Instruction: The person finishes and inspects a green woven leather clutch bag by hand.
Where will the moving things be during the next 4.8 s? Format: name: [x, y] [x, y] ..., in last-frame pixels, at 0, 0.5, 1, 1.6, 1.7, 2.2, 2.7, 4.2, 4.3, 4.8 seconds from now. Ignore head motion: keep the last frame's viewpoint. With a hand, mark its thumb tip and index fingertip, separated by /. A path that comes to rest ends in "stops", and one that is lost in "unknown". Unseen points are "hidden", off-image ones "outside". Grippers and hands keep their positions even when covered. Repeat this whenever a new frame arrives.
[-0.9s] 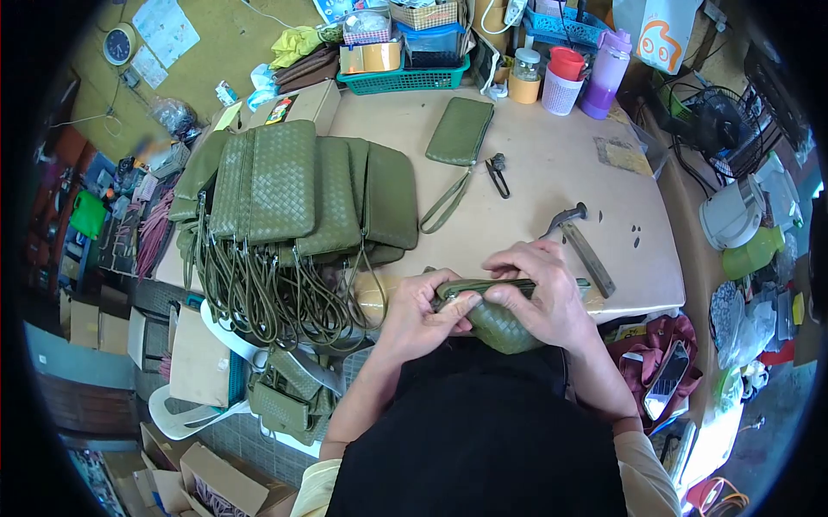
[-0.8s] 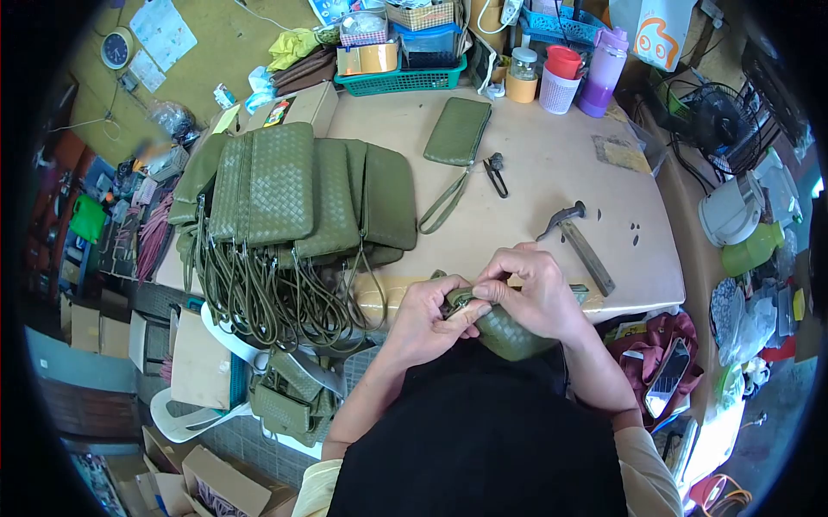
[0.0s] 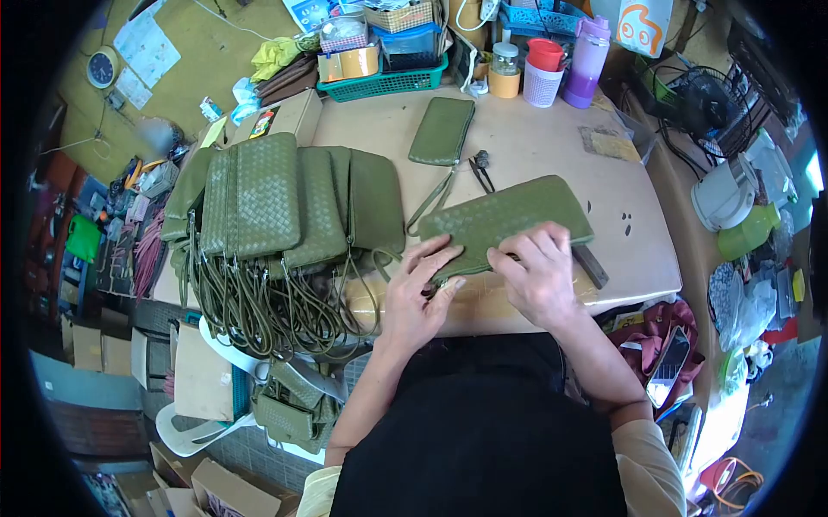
green woven leather clutch bag: [507, 222] [499, 248] [494, 250] [505, 245] [501, 248] [511, 247] [510, 248] [498, 256] stops
small dark metal tool: [481, 159] [486, 153] [480, 229] [505, 265] [509, 270] [469, 272] [477, 258] [567, 256] [560, 270] [537, 278]
left hand: [462, 279]/[456, 256] [457, 278]/[461, 273] [460, 279]/[460, 272] [464, 288]/[461, 277] [463, 286]/[460, 273] [460, 286]/[457, 266] [458, 283]/[455, 263] [446, 272]/[442, 275] [447, 269]/[441, 271] [445, 307]/[444, 287]
right hand: [501, 269]/[501, 265] [477, 158]/[485, 152] [484, 246]/[470, 230] [500, 282]/[496, 275] [507, 278]/[503, 272] [475, 281]/[469, 273] [478, 274]/[471, 266] [553, 274]/[551, 261] [551, 281]/[547, 268] [531, 284]/[526, 271]

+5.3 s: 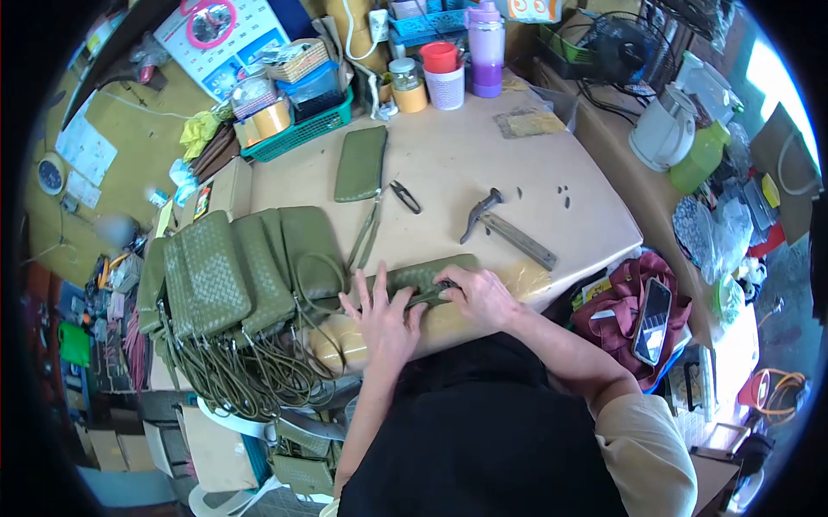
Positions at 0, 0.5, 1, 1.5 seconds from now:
small dark metal tool: [444, 286] [438, 288] [470, 278] [470, 257]
right hand: [448, 293]/[443, 280] [453, 283]/[446, 272] [469, 281]/[463, 268] [470, 264]/[465, 252]

